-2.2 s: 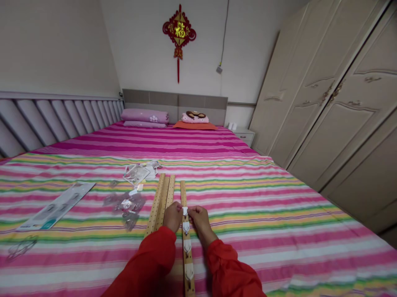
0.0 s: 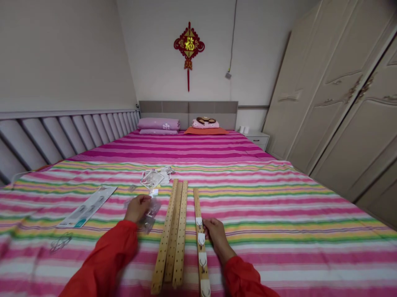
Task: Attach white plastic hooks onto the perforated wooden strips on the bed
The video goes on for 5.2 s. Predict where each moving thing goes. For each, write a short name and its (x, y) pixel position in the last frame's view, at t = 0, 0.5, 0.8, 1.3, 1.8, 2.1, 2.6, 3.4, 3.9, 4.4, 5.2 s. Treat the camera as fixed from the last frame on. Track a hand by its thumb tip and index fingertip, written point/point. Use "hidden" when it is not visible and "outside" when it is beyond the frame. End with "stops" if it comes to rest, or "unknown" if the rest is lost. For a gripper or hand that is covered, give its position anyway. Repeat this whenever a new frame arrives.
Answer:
left hand: (151, 200)/(151, 199) (147, 197)/(149, 196) (148, 197)/(147, 197) (139, 190)/(139, 190) (141, 200)/(139, 196) (145, 216)/(148, 217) (140, 210)/(142, 213) (193, 216)/(189, 216) (197, 215)/(194, 216) (198, 213)/(196, 216) (195, 221)/(193, 223)
right hand: (203, 219)/(205, 226) (203, 218)/(205, 226) (203, 218)/(205, 225) (203, 218)/(205, 226) (203, 218)/(205, 227) (203, 218)/(205, 227) (203, 218)/(205, 227) (207, 216)/(209, 222) (208, 217)/(208, 223) (205, 232)/(206, 234) (204, 235)/(207, 236)

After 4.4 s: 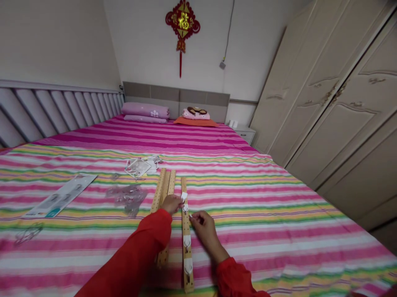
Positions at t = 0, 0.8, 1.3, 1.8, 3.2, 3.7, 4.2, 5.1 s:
white antler hook: (184, 196) (180, 202) stops
left hand: (185, 200)/(183, 203) (182, 207)/(180, 209) (182, 224)/(184, 223) (182, 227)/(186, 221) (182, 227)/(190, 222) (182, 230)/(190, 222) (176, 220)/(184, 215) (181, 228)/(191, 222)

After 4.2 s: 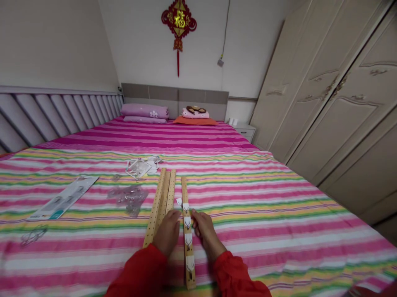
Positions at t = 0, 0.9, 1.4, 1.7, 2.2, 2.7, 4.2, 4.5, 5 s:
white antler hook: (179, 201) (179, 201) (179, 201) (179, 201) (180, 201) (179, 202) (185, 193) stops
left hand: (177, 218)/(185, 213) (182, 226)/(192, 220) (179, 230)/(189, 222) (177, 219)/(185, 210) (177, 205)/(182, 201) (176, 202)/(180, 201) (184, 192)/(183, 190) (183, 192)/(184, 190) (181, 194)/(185, 192)

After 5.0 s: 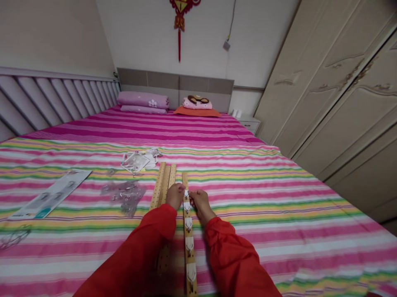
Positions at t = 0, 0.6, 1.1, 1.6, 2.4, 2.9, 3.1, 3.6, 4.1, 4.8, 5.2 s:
white antler hook: (186, 194) (186, 195) (186, 195) (186, 206) stops
clear adhesive hook: hidden hidden hidden hidden hidden hidden (124, 187) (120, 195) (170, 235) (187, 207) (186, 194)
left hand: (182, 192)/(186, 190) (183, 193)/(186, 192) (180, 191)/(186, 191) (187, 204)/(188, 199) (120, 205)/(124, 201) (124, 186)/(123, 186) (120, 185)/(120, 186) (117, 201)/(114, 203) (160, 230)/(161, 231) (186, 204)/(183, 199) (187, 190)/(183, 187)
right hand: (189, 190)/(192, 195) (189, 192)/(192, 196) (193, 191)/(192, 199) (193, 200)/(192, 211) (194, 215)/(192, 223) (195, 214)/(192, 221) (195, 214)/(193, 221) (195, 214)/(193, 220) (189, 220)/(188, 222) (192, 204)/(194, 205) (190, 189)/(192, 192)

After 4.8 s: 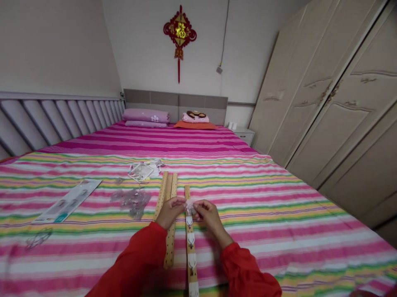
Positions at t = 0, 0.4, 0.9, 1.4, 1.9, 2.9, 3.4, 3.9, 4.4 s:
clear adhesive hook: (190, 207) (188, 198) stops
clear adhesive hook: hidden hidden hidden hidden hidden (135, 210) (135, 214) (133, 216) (127, 217)
left hand: (188, 205)/(186, 201) (188, 195)/(185, 192) (184, 197)/(185, 193) (184, 197)/(187, 194) (188, 199)/(189, 198) (142, 211)/(138, 211) (137, 215)/(134, 215) (129, 221)/(130, 215) (126, 218)/(125, 212)
right hand: (194, 204)/(195, 207) (191, 194)/(194, 196) (190, 194)/(192, 196) (190, 195)/(193, 197) (190, 196)/(193, 198) (197, 204)/(198, 208) (198, 208)/(199, 212) stops

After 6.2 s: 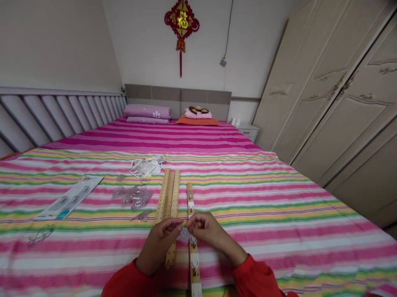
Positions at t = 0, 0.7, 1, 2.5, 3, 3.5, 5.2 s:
wooden strip with hooks: (194, 242) (194, 242) (194, 242) (194, 242) (194, 242) (194, 242) (201, 233)
white antler hook: (192, 219) (192, 219) (192, 219) (192, 219) (192, 219) (192, 219) (199, 214)
white antler hook: (193, 239) (193, 239) (193, 239) (193, 239) (193, 239) (193, 239) (202, 229)
clear adhesive hook: (184, 233) (188, 205) (189, 194) (190, 186) (190, 187) (190, 186) (195, 184)
left hand: (184, 227)/(183, 222) (187, 206)/(184, 208) (189, 192)/(185, 194) (186, 186)/(187, 185) (186, 188)/(188, 185) (186, 187)/(187, 184) (142, 232)/(142, 228)
right hand: (186, 230)/(187, 229) (191, 204)/(191, 207) (192, 191)/(191, 191) unknown

